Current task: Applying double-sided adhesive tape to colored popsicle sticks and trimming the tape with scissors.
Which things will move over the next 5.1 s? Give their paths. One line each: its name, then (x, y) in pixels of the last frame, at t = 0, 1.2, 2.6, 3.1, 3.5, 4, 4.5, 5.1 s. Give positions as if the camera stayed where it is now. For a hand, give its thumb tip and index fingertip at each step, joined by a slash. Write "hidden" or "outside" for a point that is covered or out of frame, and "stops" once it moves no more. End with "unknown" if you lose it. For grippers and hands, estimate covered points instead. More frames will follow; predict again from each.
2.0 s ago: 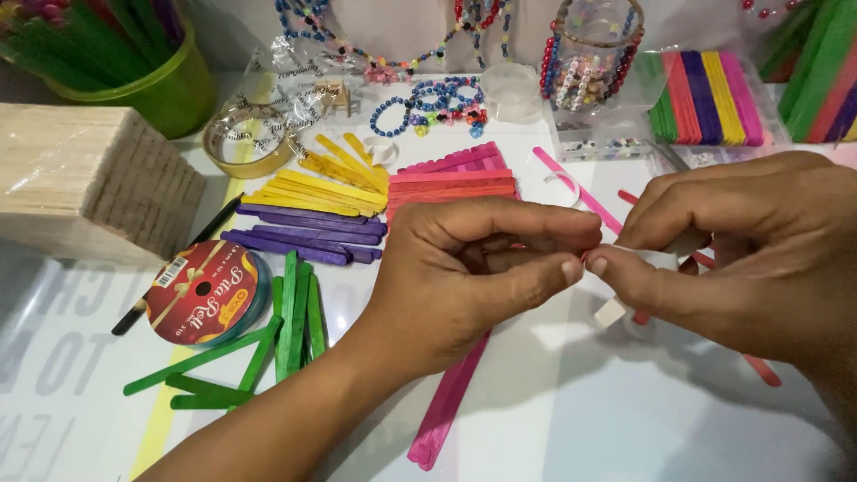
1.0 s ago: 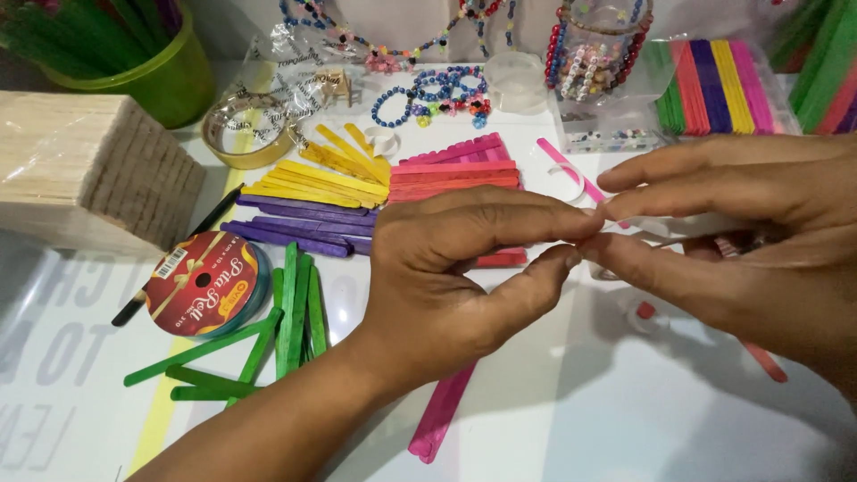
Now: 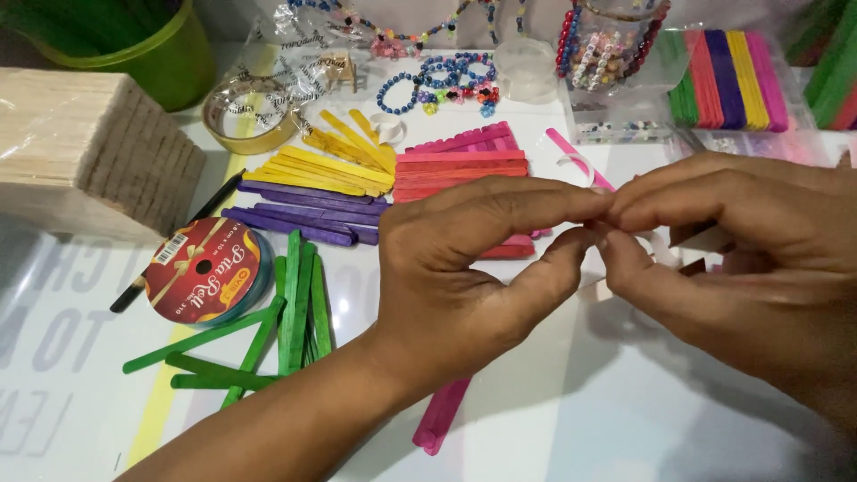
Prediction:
white double-sided tape roll: (649, 264) (637, 288) (642, 288) (637, 270) (641, 280) (638, 280) (633, 280) (671, 265)
small red popsicle stick piece: hidden (593, 227) hidden hidden hidden hidden hidden (608, 250)
left hand: (590, 231)/(597, 204) (583, 236)/(585, 189) (593, 263)/(601, 197) (588, 225)/(569, 174) (590, 233)/(531, 185) (603, 243)/(608, 198) (598, 237)/(609, 220) (610, 271)/(610, 227)
right hand: (601, 229)/(620, 227) (613, 225)/(622, 227) (604, 225)/(633, 224) (604, 229)/(624, 232) (625, 227)/(635, 215) (615, 219)/(625, 221) (611, 242)/(636, 235) (640, 248)/(667, 242)

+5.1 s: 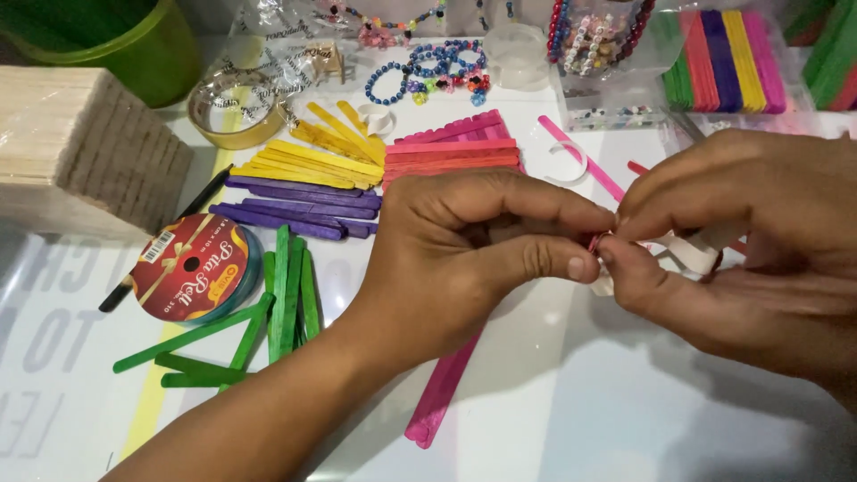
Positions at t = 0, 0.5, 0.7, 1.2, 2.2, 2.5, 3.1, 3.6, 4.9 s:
white double-sided tape roll: (663, 257) (650, 279) (653, 280) (651, 274) (638, 278) (634, 272) (666, 264) (659, 258) (620, 281)
small red popsicle stick piece: (597, 242) (607, 249) (611, 250) (604, 240) (592, 222) (587, 224) (589, 228) (588, 239) hidden
left hand: (597, 265)/(597, 219) (606, 273)/(607, 222) (607, 270)/(606, 220) (593, 262)/(598, 212) (580, 235)/(594, 192) (572, 229)/(585, 202) (559, 231)/(580, 196) (571, 249)/(584, 217) (568, 231)/(573, 229)
right hand: (631, 240)/(659, 233) (604, 257)/(648, 246) (611, 256)/(651, 247) (610, 250)/(625, 246) (610, 217)/(616, 225) (611, 216)/(608, 234) (612, 255)/(604, 225) (603, 229)/(613, 233) (584, 236)/(601, 233)

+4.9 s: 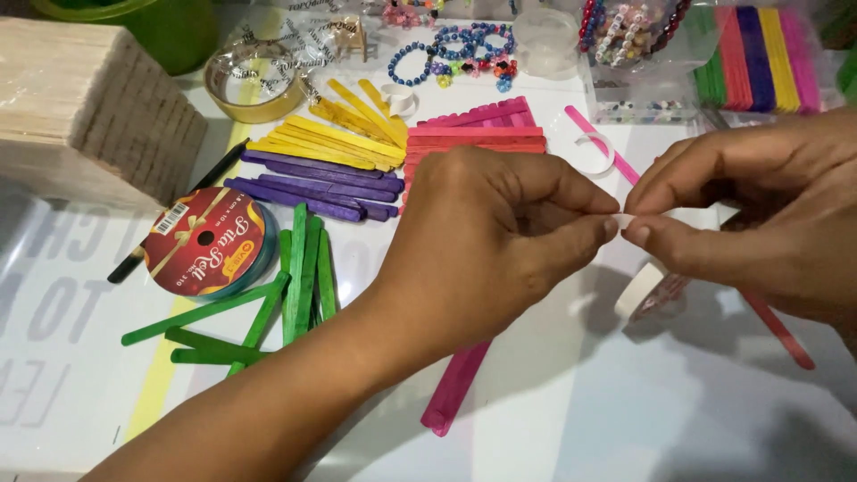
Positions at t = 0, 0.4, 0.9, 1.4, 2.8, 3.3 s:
white double-sided tape roll: (656, 278) (653, 274) (653, 277) (667, 282) (657, 270) (670, 255)
left hand: (614, 222)/(617, 221) (601, 220)/(603, 239) (621, 238)/(622, 241) (629, 233)/(623, 245) (608, 224)/(610, 235) (615, 230)/(618, 242)
right hand: (621, 230)/(639, 227) (620, 220)/(635, 234) (626, 229)/(651, 235) (626, 237)/(643, 230) (653, 216)/(622, 208) (646, 206)/(626, 204)

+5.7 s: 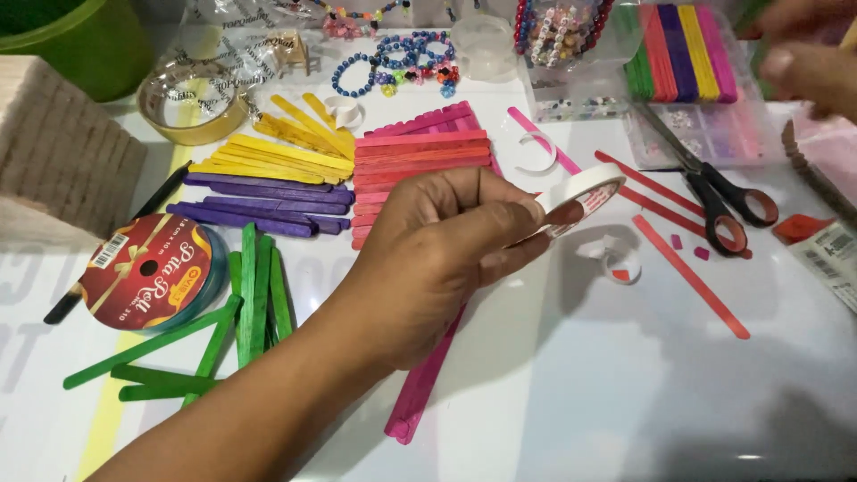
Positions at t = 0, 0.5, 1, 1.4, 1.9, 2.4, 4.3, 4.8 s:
white double-sided tape roll: (578, 201) (580, 180) (589, 193) (582, 195) (573, 199) (580, 207) (599, 249) (619, 249)
black and red scissors: (703, 177) (715, 182) (750, 188) (708, 381) (641, 379) (587, 371) (754, 187) (744, 178)
small red popsicle stick piece: hidden (550, 205) hidden hidden hidden hidden (553, 247) (553, 239)
left hand: (535, 218)/(535, 234) (542, 214)/(541, 215) (549, 237)/(538, 245) (534, 240)/(540, 244) (533, 241)/(534, 251) (543, 252)/(530, 262) (544, 245)/(543, 252) (551, 238)/(542, 252)
right hand: (776, 105)/(761, 83) (725, 229)/(748, 200) (776, 243)/(769, 197) (723, 440)/(677, 409) (684, 423)/(626, 387) (591, 445)/(589, 344) (747, 268)/(818, 222) (669, 283)/(627, 193)

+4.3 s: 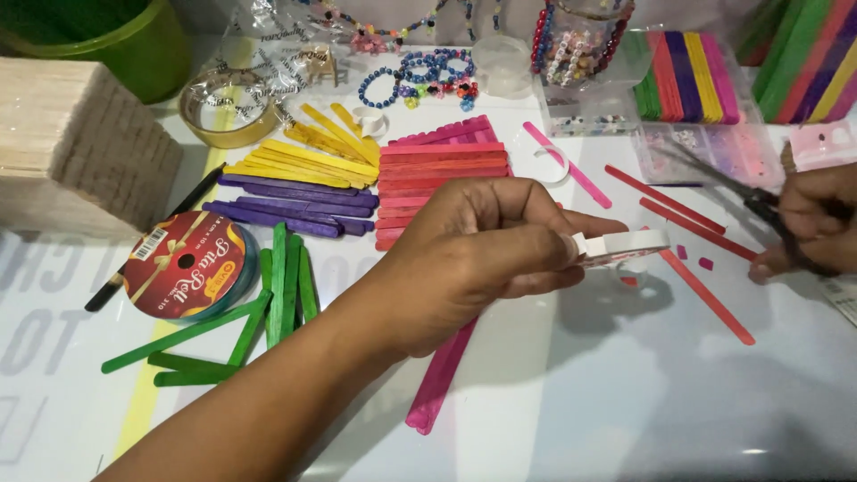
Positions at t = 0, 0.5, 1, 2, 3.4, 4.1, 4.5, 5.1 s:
white double-sided tape roll: (620, 248) (642, 245) (670, 215) (658, 267) stops
black and red scissors: (757, 201) (741, 192) stops
small red popsicle stick piece: (576, 246) (578, 238) (575, 205) (582, 230) (570, 225) (571, 233) (581, 222) (575, 225)
left hand: (567, 244)/(566, 252) (577, 237)/(567, 250) (571, 208)/(571, 212) (574, 227)/(570, 244) (574, 226)/(571, 243) (577, 230)/(562, 244) (580, 228)/(578, 237) (575, 229)/(567, 245)
right hand: (749, 279)/(816, 236) (676, 288)/(638, 202) (658, 279)/(711, 258) (593, 229)/(576, 213) (591, 216)/(579, 215) (570, 241)/(576, 224) (583, 226)/(582, 220) (578, 233)/(575, 216)

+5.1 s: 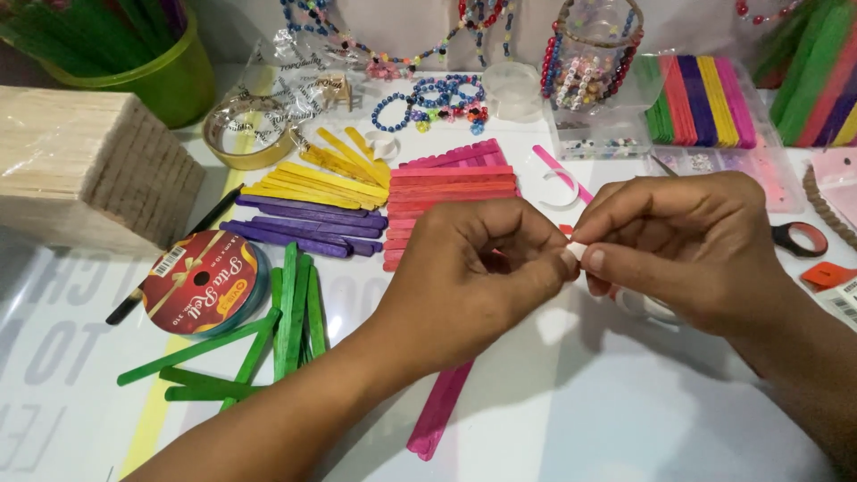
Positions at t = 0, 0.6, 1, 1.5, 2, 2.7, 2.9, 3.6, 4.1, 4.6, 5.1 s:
small red popsicle stick piece: (576, 252) (592, 250) (577, 251) (582, 266) (580, 287) (573, 270) (571, 265) (564, 249) (564, 241) (563, 231) (568, 243)
left hand: (574, 256)/(567, 272) (580, 251)/(597, 257) (564, 251)/(566, 255) (569, 268)/(565, 283) (573, 275)/(571, 288) (574, 269)/(553, 263) (567, 254)/(562, 256) (559, 248)/(569, 247) (559, 241)/(563, 248) (552, 232)/(561, 233) (559, 248)/(563, 252)
right hand: (580, 260)/(576, 242) (586, 240)/(602, 246) (592, 239)/(590, 228) (589, 273)/(587, 252) (580, 287)/(588, 273) (571, 278)/(579, 257) (569, 260)/(572, 250) (567, 243)/(581, 252) (570, 232)/(580, 247) (577, 228)/(566, 220) (568, 247)/(582, 241)

